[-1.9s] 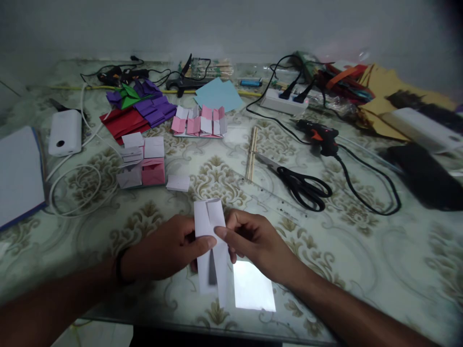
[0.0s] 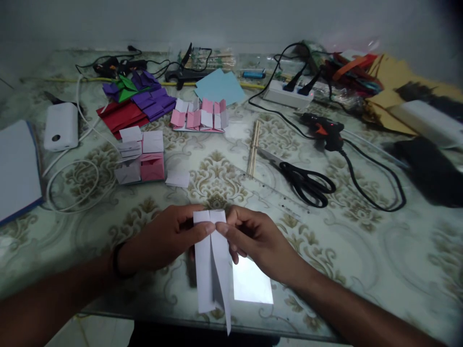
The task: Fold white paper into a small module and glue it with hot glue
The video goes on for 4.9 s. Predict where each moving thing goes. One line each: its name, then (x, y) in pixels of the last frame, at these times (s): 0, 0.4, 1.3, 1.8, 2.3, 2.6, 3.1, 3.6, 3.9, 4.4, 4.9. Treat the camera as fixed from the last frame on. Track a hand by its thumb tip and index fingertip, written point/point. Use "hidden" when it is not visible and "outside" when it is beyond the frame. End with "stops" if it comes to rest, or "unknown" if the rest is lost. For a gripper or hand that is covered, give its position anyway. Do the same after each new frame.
folded white paper strip: (213, 263) (210, 259) (210, 263) (209, 264) (208, 267) (206, 248) (208, 243) (207, 234) (209, 230) (206, 224) (204, 220)
left hand: (216, 224)/(207, 237) (214, 222)/(202, 236) (214, 224)/(206, 238) (214, 226)/(204, 240) (214, 230)/(207, 244) (208, 214)/(194, 229) (212, 228)/(203, 249) (212, 222)/(200, 245) (213, 228)/(204, 245) (210, 223)/(202, 240) (210, 225)/(197, 247)

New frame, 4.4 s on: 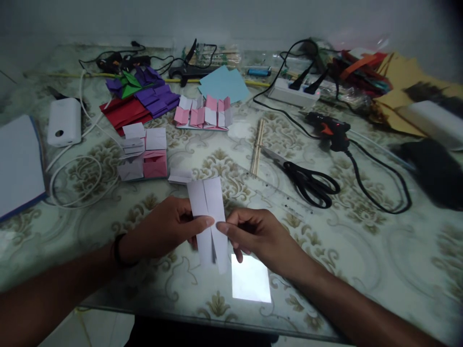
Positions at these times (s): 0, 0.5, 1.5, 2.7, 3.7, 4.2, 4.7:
folded white paper strip: (209, 222) (207, 218) (208, 214) (208, 210) (210, 217) (213, 218) (215, 219)
left hand: (213, 221)/(204, 238) (213, 223)/(199, 244) (211, 223)/(199, 238) (201, 196)/(199, 187) (189, 232)/(210, 221) (190, 233)/(210, 222) (193, 227)/(215, 215)
right hand: (216, 226)/(232, 242) (219, 227)/(230, 242) (212, 229)/(227, 243) (225, 216)/(233, 222) (229, 235)/(212, 219) (236, 237)/(218, 220) (236, 236)/(219, 218)

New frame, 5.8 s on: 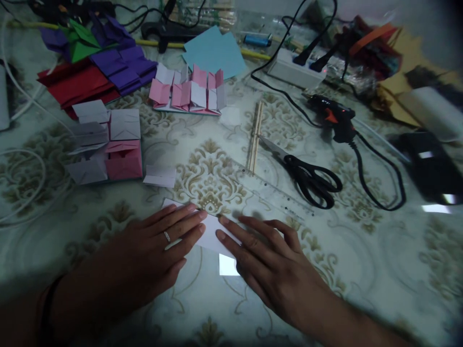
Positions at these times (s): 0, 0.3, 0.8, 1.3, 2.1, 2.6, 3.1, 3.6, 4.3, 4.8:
folded white paper strip: (207, 231) (209, 232) (204, 233) (202, 248) (200, 250) (200, 251) (204, 250) (201, 246) (195, 250) (193, 254)
left hand: (180, 251)/(206, 230) (179, 252)/(203, 232) (180, 272)/(208, 240) (191, 306)/(210, 267) (192, 304)/(210, 268) (191, 301)/(210, 273) (191, 303)/(212, 269) (189, 295)/(212, 268) (176, 262)/(200, 245) (176, 234)/(182, 235)
right hand: (241, 257)/(219, 235) (255, 261)/(231, 241) (259, 267)/(238, 244) (234, 264)/(216, 239) (208, 246)/(192, 221) (189, 238)/(176, 209) (221, 252)/(203, 230) (268, 283)/(238, 260) (210, 255)/(201, 235) (205, 246)/(202, 245)

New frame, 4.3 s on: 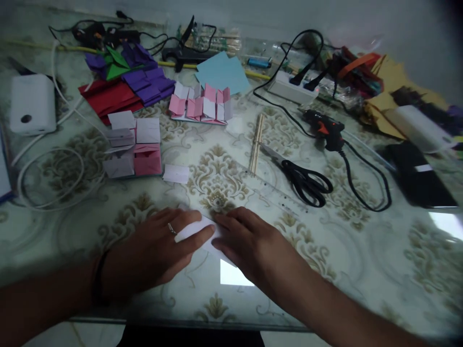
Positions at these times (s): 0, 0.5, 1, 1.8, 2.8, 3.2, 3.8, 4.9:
folded white paper strip: (206, 234) (204, 237) (203, 233) (212, 233) (215, 227) (214, 234) (215, 239) (214, 222)
left hand: (191, 243)/(211, 229) (190, 220)/(195, 221) (191, 223)/(196, 223) (203, 216)/(201, 224) (201, 211)/(196, 221) (207, 222)/(210, 230) (210, 228)/(213, 236) (201, 212)/(204, 218)
right hand: (218, 240)/(211, 223) (214, 231)/(212, 230) (219, 224)/(217, 226) (229, 227)/(230, 230) (231, 214)/(233, 217) (222, 226)/(222, 230) (219, 232)/(219, 237) (236, 216)/(236, 213)

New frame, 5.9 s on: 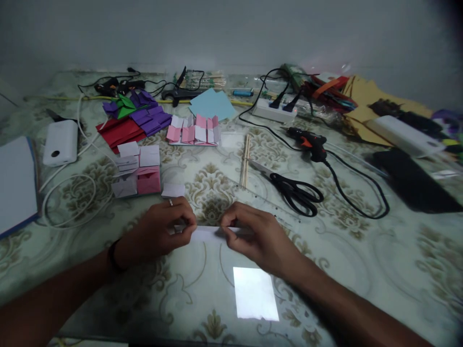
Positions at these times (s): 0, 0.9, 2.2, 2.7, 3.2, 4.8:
folded white paper strip: (208, 234) (208, 244) (198, 210) (202, 240) (206, 239) (200, 248)
left hand: (191, 225)/(193, 229) (196, 234)/(199, 243) (186, 208)/(184, 207) (203, 242)/(195, 252) (204, 246)/(197, 259) (204, 241)/(181, 257)
right hand: (227, 230)/(227, 236) (220, 236)/(222, 243) (222, 222)/(227, 224) (210, 238)/(222, 248) (202, 259)/(209, 264) (204, 249)/(220, 252)

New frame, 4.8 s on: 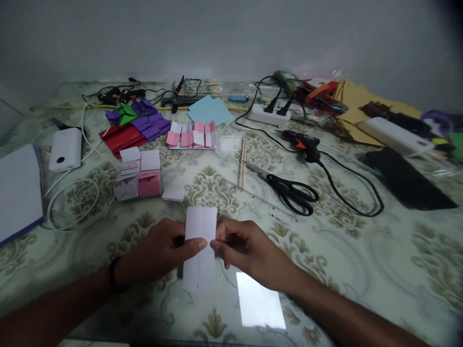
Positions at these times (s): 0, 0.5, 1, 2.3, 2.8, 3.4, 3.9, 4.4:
folded white paper strip: (200, 248) (199, 251) (195, 243) (197, 238) (194, 234) (195, 226) (208, 220) (208, 214)
left hand: (204, 241)/(182, 258) (203, 240)/(190, 254) (202, 237)/(190, 251) (198, 226)/(197, 234) (193, 224)/(194, 224) (195, 222)/(190, 239) (186, 209)/(188, 208) (175, 208)/(189, 211)
right hand: (203, 248)/(219, 251) (201, 247)/(216, 250) (204, 256)/(220, 258) (210, 254)/(195, 258) (209, 258)/(196, 262) (211, 232)/(206, 229) (225, 220)/(214, 214) (241, 216)/(221, 212)

